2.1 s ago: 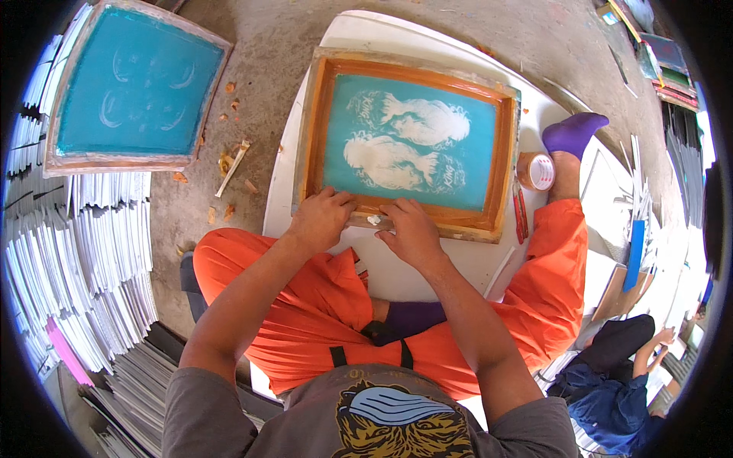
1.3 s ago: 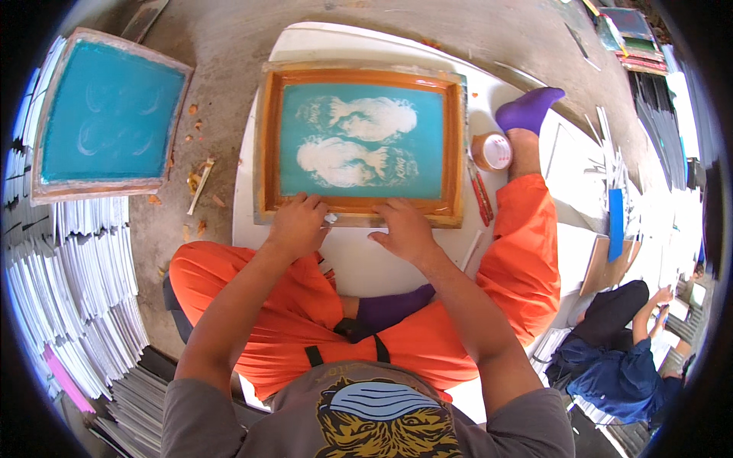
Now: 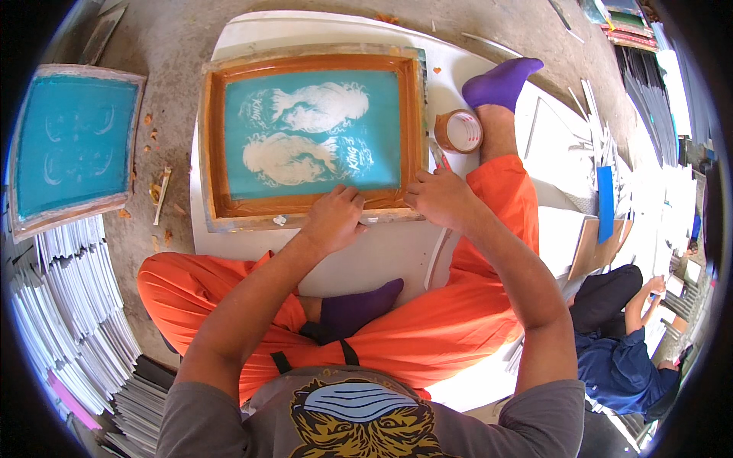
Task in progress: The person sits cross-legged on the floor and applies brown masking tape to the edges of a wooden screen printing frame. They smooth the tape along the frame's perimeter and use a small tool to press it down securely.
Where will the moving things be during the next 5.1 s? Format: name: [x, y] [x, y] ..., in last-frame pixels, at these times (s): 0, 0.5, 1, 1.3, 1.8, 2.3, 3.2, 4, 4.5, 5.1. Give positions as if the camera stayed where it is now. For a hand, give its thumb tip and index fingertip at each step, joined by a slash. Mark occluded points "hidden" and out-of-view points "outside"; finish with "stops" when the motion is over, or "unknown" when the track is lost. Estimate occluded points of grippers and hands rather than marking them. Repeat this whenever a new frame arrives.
left hand: [362, 229]/[356, 207] [368, 229]/[363, 205] [385, 227]/[380, 202] [389, 226]/[382, 203] [388, 226]/[379, 209] [389, 225]/[389, 204] [393, 217]/[406, 157] [394, 190]/[391, 179] [403, 224]/[400, 206] [402, 221]/[410, 204]
right hand: [422, 203]/[416, 200] [419, 205]/[413, 196] [415, 203]/[410, 195] [415, 202]/[411, 191] [417, 172]/[427, 182] [415, 173]/[427, 182] [415, 173]/[426, 182] [414, 171]/[426, 183] [413, 172]/[424, 182] [406, 201]/[424, 199]

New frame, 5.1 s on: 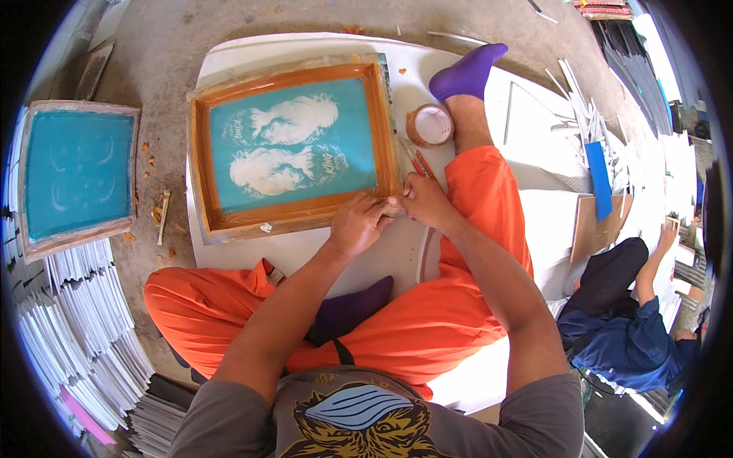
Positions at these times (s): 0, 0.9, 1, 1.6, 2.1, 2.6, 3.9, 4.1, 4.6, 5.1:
left hand: [386, 220]/[391, 202] [385, 217]/[377, 194] [380, 218]/[372, 195] [346, 222]/[337, 205] [265, 231]/[246, 210] [215, 195]/[210, 209] [212, 189]/[212, 210] [215, 193]/[212, 211] [217, 196]/[208, 210] [258, 240]/[253, 219]
right hand: [389, 200]/[407, 196] [392, 208]/[407, 172] [391, 214]/[394, 176] [378, 211]/[375, 202] [389, 205]/[380, 196] [334, 227]/[334, 203] [238, 220]/[240, 220] [239, 217]/[234, 219] [349, 204]/[344, 203] [346, 227]/[347, 205]

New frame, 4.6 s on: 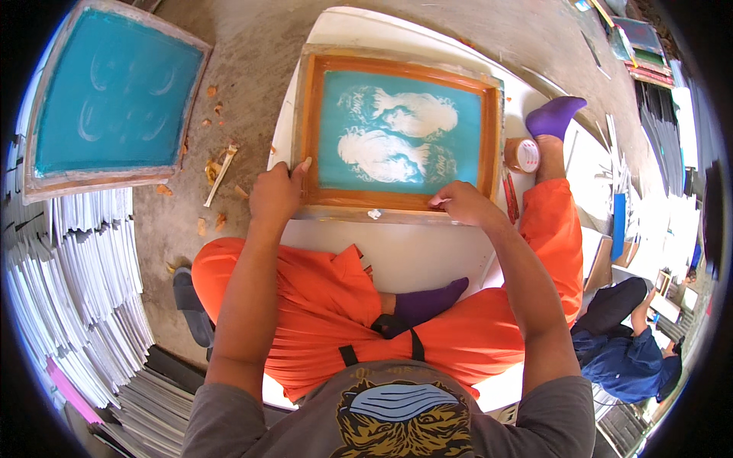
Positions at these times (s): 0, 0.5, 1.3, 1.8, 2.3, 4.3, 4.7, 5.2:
wooden screen frame with white fish design: [399, 133] [401, 138] [402, 130] [402, 130] [401, 131] [409, 113] [397, 136] [403, 118]
left hand: [307, 166]/[286, 179] [338, 223]/[338, 200] [335, 211]/[324, 191] [370, 210]/[368, 189] [362, 209]/[355, 187] [262, 67]/[294, 72] [286, 86]/[300, 99] [313, 43]/[319, 42]
right hand: [438, 206]/[430, 203] [433, 226]/[435, 205] [464, 210]/[465, 196] [432, 215]/[439, 192] [446, 215]/[455, 197] [499, 202]/[484, 197] [480, 204]/[468, 208] [461, 201]/[450, 208]

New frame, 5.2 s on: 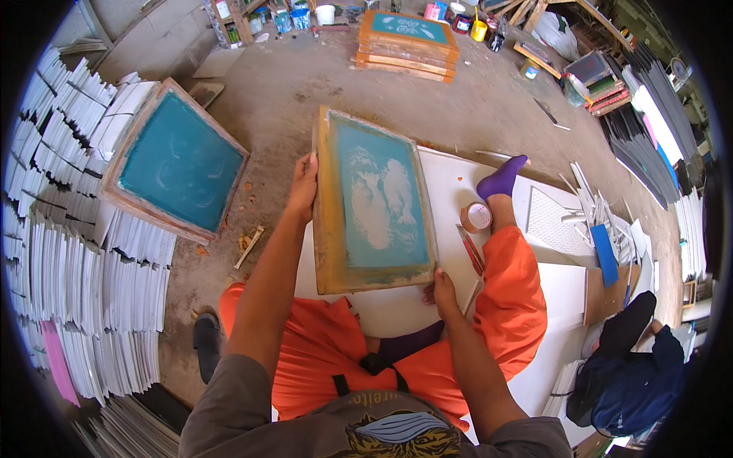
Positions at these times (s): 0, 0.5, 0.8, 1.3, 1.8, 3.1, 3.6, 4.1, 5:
wooden screen frame with white fish design: [376, 204] [434, 191] [455, 198] [448, 201] [434, 207] [390, 182] [410, 197] [409, 196] [461, 183]
left hand: [313, 155]/[318, 155] [463, 168]/[440, 135] [503, 206]/[492, 170] [499, 248]/[485, 206] [324, 205]/[338, 204] [266, 209]/[291, 201] [277, 233]/[297, 222] [280, 246]/[298, 231] [310, 238]/[336, 222]
right hand: [436, 267]/[429, 277] [450, 250]/[476, 206] [467, 260]/[512, 214] [481, 268]/[520, 220] [502, 281]/[529, 222] [476, 263]/[509, 216] [531, 173]/[567, 136] [551, 197]/[564, 135] [410, 197]/[449, 139]

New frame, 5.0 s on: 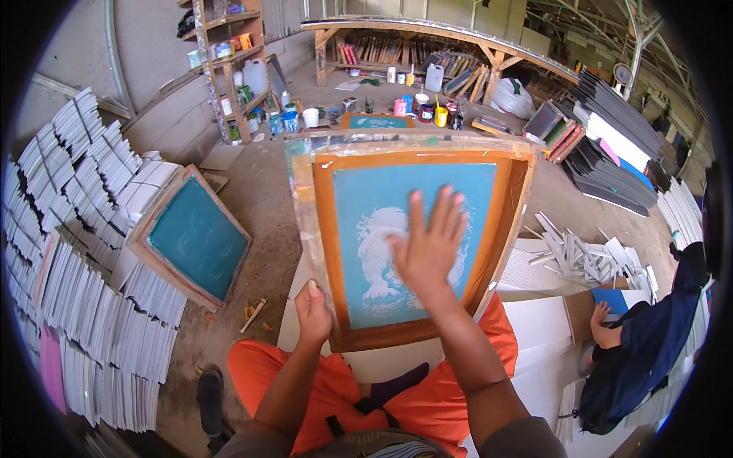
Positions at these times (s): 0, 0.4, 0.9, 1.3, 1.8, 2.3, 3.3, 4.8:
wooden screen frame with white fish design: [412, 240] [395, 241] [387, 249] [414, 259] [418, 268] [395, 272] [362, 279] [362, 294]
left hand: [307, 286]/[326, 279] [302, 283]/[322, 278] [297, 295]/[313, 290] [319, 302]/[334, 297] [324, 302]/[334, 312] [306, 300]/[324, 305] [302, 283]/[307, 285] [303, 312]/[301, 310]
right hand: [373, 251]/[391, 208] [340, 249]/[336, 201] [395, 271]/[409, 230] [346, 243]/[341, 206] [354, 239]/[351, 206] [444, 245]/[483, 215] [367, 327]/[366, 314] [366, 260]/[371, 239]

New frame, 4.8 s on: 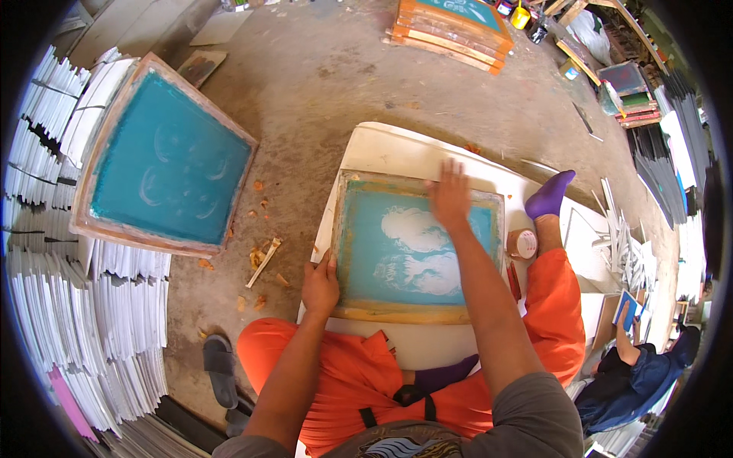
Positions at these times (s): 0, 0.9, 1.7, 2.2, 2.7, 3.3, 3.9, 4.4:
wooden screen frame with white fish design: [418, 248] [418, 251] [419, 252] [416, 249] [417, 252] [433, 267] stops
roll of brown tape: [522, 244] [522, 244] [522, 244] [522, 244] [522, 244] [514, 235] [486, 321] [498, 366]
left hand: [332, 262]/[327, 252] [327, 255]/[325, 247] [299, 239]/[323, 252] [305, 242]/[330, 265] [309, 239]/[323, 253] [339, 255]/[336, 252] [474, 335]/[477, 318] [476, 370]/[477, 357]
right hand: [423, 189]/[436, 161] [460, 233]/[481, 209] [320, 324]/[317, 295] [346, 260]/[337, 229] [431, 249]/[441, 224] [519, 249]/[519, 242] [494, 331]/[509, 314] [522, 350]/[524, 338]

